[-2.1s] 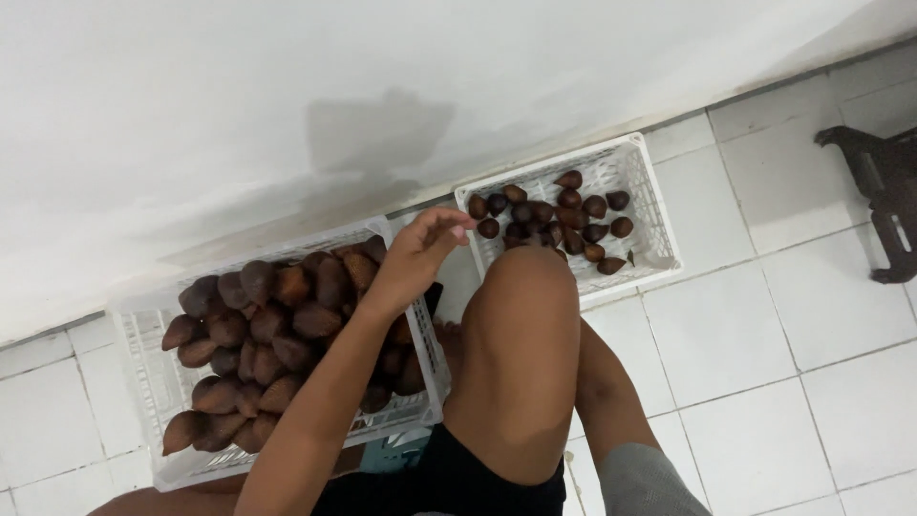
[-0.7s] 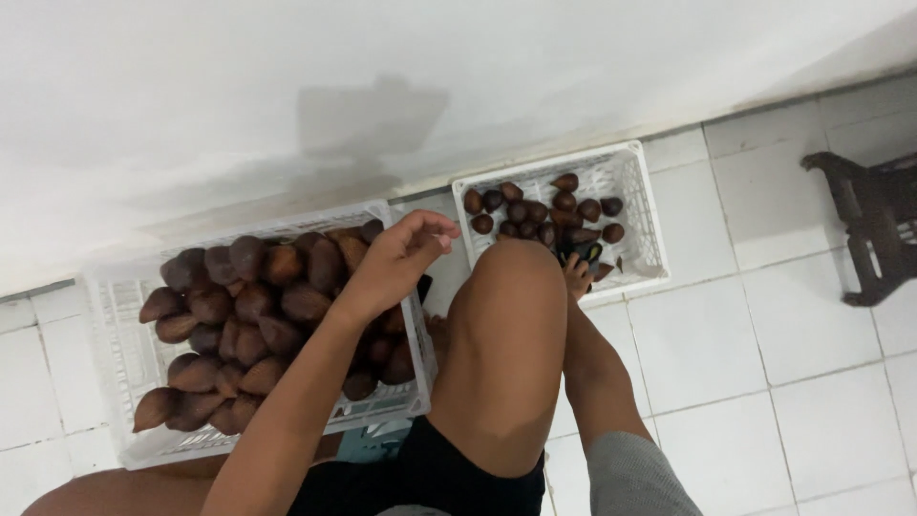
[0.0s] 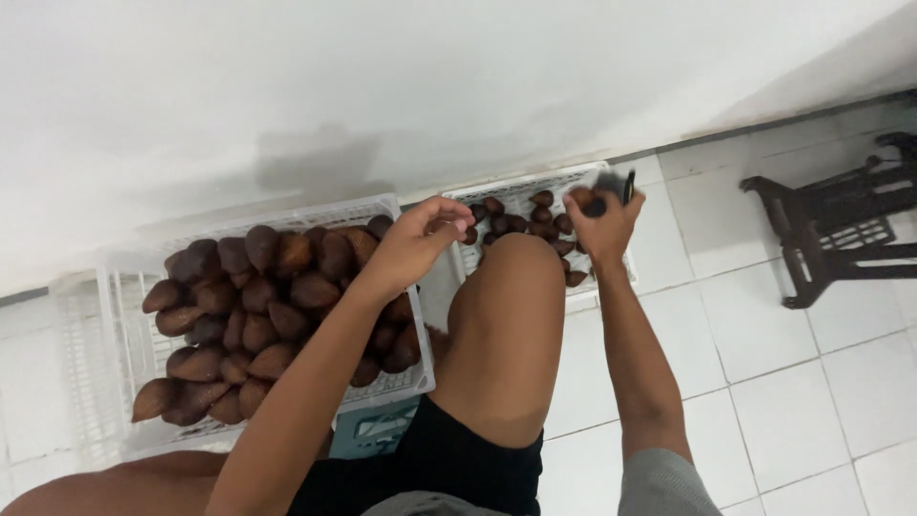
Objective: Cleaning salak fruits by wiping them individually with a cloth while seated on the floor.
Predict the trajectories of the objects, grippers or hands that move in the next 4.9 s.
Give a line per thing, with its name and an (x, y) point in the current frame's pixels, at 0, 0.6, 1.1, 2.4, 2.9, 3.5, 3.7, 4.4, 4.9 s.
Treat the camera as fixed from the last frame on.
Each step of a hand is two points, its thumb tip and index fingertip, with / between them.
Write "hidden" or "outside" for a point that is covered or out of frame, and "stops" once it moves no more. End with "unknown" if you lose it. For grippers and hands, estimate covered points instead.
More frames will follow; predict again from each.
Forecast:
gray cloth: (608, 192) (369, 212) (281, 287) (182, 393) (293, 302) (284, 329) (288, 335) (298, 326) (284, 316)
brown salak fruit: (582, 198) (334, 261) (181, 344) (246, 371) (176, 384) (167, 372) (223, 387) (226, 356) (203, 370)
left hand: (463, 223)/(470, 213) (337, 277)/(338, 227) (169, 361)/(172, 320) (264, 376)/(245, 356) (200, 388)/(155, 375) (169, 383)/(147, 355) (245, 396)/(219, 363) (241, 355)/(219, 341) (175, 375)/(189, 341)
right hand: (565, 203)/(596, 195) (355, 296)/(357, 224) (300, 286)/(296, 238) (199, 423)/(169, 387) (309, 286)/(310, 267) (310, 279)/(291, 292) (297, 295)/(289, 311) (311, 291)/(302, 299) (305, 270)/(299, 287)

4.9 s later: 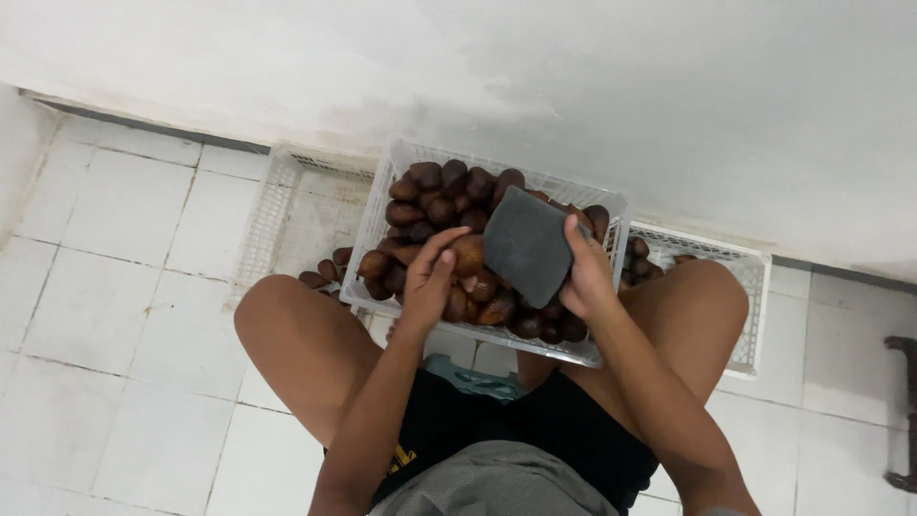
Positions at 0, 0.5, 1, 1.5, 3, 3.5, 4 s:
gray cloth: (527, 245) (523, 252) (502, 240) (499, 243) (546, 229) (549, 237) (564, 240)
brown salak fruit: (466, 255) (501, 260) (485, 252) (482, 251) (488, 236) (525, 246) (535, 247)
left hand: (450, 248)/(464, 228) (512, 282)/(487, 241) (496, 261)/(494, 235) (490, 253)/(489, 220) (478, 241)/(454, 198) (524, 264)/(520, 242) (513, 259)/(512, 244)
right hand: (576, 216)/(547, 228) (537, 245)/(524, 234) (500, 257)/(506, 219) (496, 270)/(511, 223) (566, 235)/(560, 213) (567, 208)/(532, 206) (556, 230)/(547, 221)

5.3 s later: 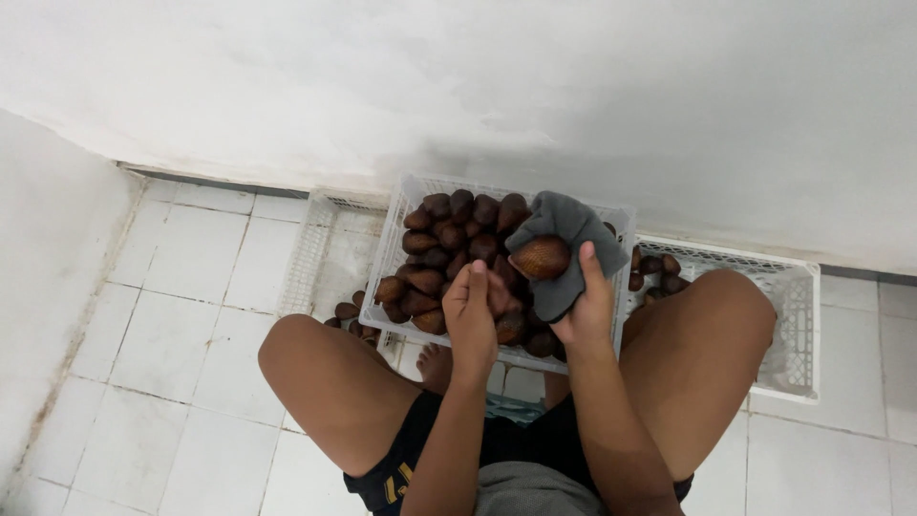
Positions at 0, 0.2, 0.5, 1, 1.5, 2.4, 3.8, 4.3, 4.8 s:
gray cloth: (569, 249) (581, 249) (536, 266) (553, 271) (529, 265) (536, 270) (536, 279) (526, 284) (522, 287)
brown salak fruit: (542, 258) (545, 254) (500, 276) (522, 285) (501, 281) (513, 280) (512, 281) (507, 298) (505, 303)
left hand: (475, 261)/(496, 297) (486, 270)/(483, 270) (517, 277)/(491, 250) (530, 294)/(518, 277) (512, 286)/(501, 273) (516, 296)/(491, 289) (518, 296)/(507, 282) (522, 307)/(521, 296) (518, 302)/(499, 285)
right hand: (589, 238)/(571, 222) (591, 253)/(590, 232) (525, 310)/(540, 247) (571, 277)/(555, 261) (515, 295)/(539, 245) (559, 234)/(531, 235) (545, 257)/(545, 243) (522, 281)/(521, 257) (520, 319)/(519, 256)

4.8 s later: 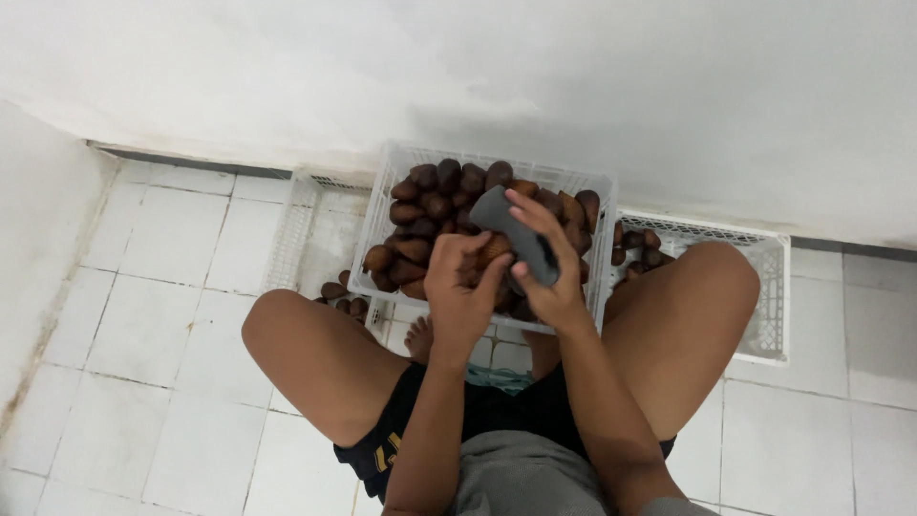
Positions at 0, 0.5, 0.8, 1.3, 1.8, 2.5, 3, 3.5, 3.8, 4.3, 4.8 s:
gray cloth: (513, 232) (551, 237) (522, 230) (527, 226) (509, 221) (519, 233) (474, 225) (486, 237) (443, 245) (313, 236) (261, 274)
brown salak fruit: (496, 251) (523, 241) (499, 241) (501, 224) (488, 227) (487, 237) (449, 240) (449, 244) (418, 255) (286, 242) (242, 274)
left hand: (508, 251)/(490, 235) (522, 260)/(503, 229) (504, 246)/(494, 223) (493, 238)/(484, 210) (496, 241)/(476, 203) (478, 239)/(471, 201) (466, 244)/(451, 212) (444, 255)/(421, 214) (431, 266)/(401, 228) (305, 263)/(253, 222) (200, 263)/(171, 249)
right hand: (511, 261)/(510, 203) (561, 220)/(558, 215) (515, 260)/(526, 204) (538, 213)/(536, 208) (513, 224)/(514, 191) (537, 216)/(523, 207) (463, 259)/(476, 209) (490, 231)/(494, 219) (446, 251)/(440, 219) (285, 230)/(301, 232) (227, 263)/(260, 259)

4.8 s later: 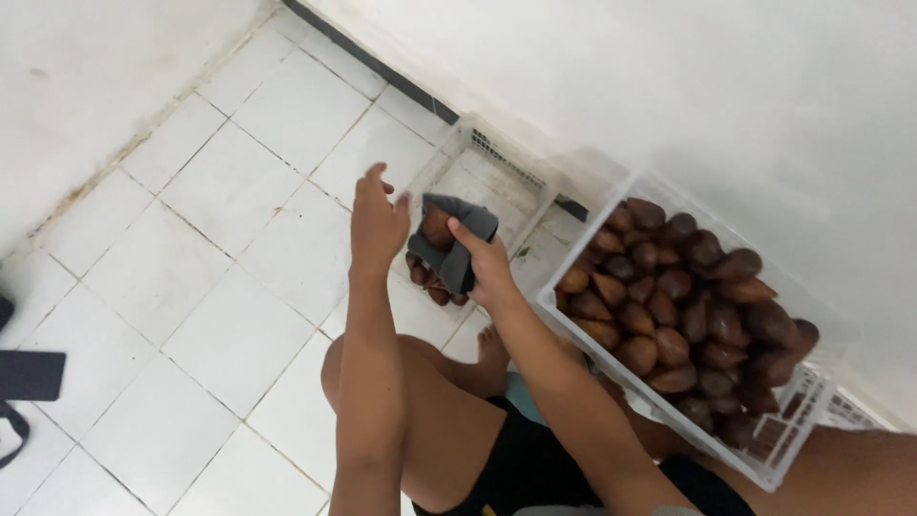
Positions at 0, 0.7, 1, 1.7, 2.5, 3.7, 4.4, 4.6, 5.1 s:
gray cloth: (456, 238) (439, 265) (442, 257) (452, 231) (760, 299) outside (846, 375) (793, 360) (744, 359)
dark brown salak fruit: hidden hidden hidden hidden hidden (726, 322) (761, 340) (748, 354) (770, 345)
left hand: (405, 196)/(383, 166) (432, 194)/(408, 170) (445, 194)/(425, 166) (437, 183)/(427, 192) (493, 200)/(508, 180) (730, 336)/(716, 304) (751, 358)/(773, 315) (751, 376)/(762, 329) (766, 353)/(777, 317)
right hand: (442, 215)/(452, 217) (439, 283)/(447, 263) (448, 261)/(456, 255) (446, 218)/(468, 224) (797, 304)/(802, 328) outside (819, 397)/(865, 366) (773, 371)/(811, 334) (800, 353)/(756, 337)

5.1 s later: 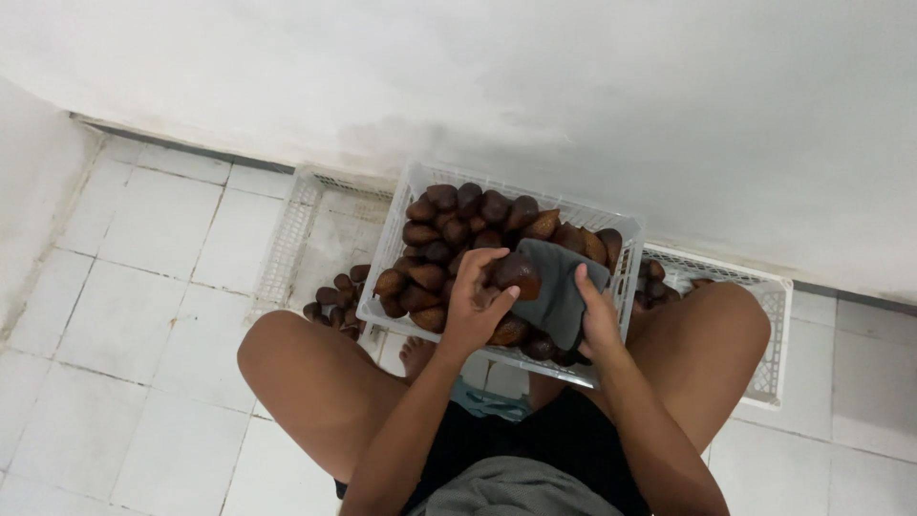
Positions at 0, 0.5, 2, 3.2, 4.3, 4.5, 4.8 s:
gray cloth: (556, 288) (582, 291) (542, 266) (577, 271) stops
dark brown salak fruit: (517, 277) (545, 269) (519, 288) (521, 287) (504, 277) stops
left hand: (518, 284)/(511, 251) (549, 287)/(540, 249) (539, 313)/(522, 261) (535, 310)/(515, 268) (504, 290)/(501, 258) stops
right hand: (583, 265)/(567, 263) (606, 266)/(591, 263) (536, 285)/(543, 246) (601, 264)/(591, 256) (606, 272)/(593, 255) (597, 277)/(585, 262) (601, 272)/(580, 261)

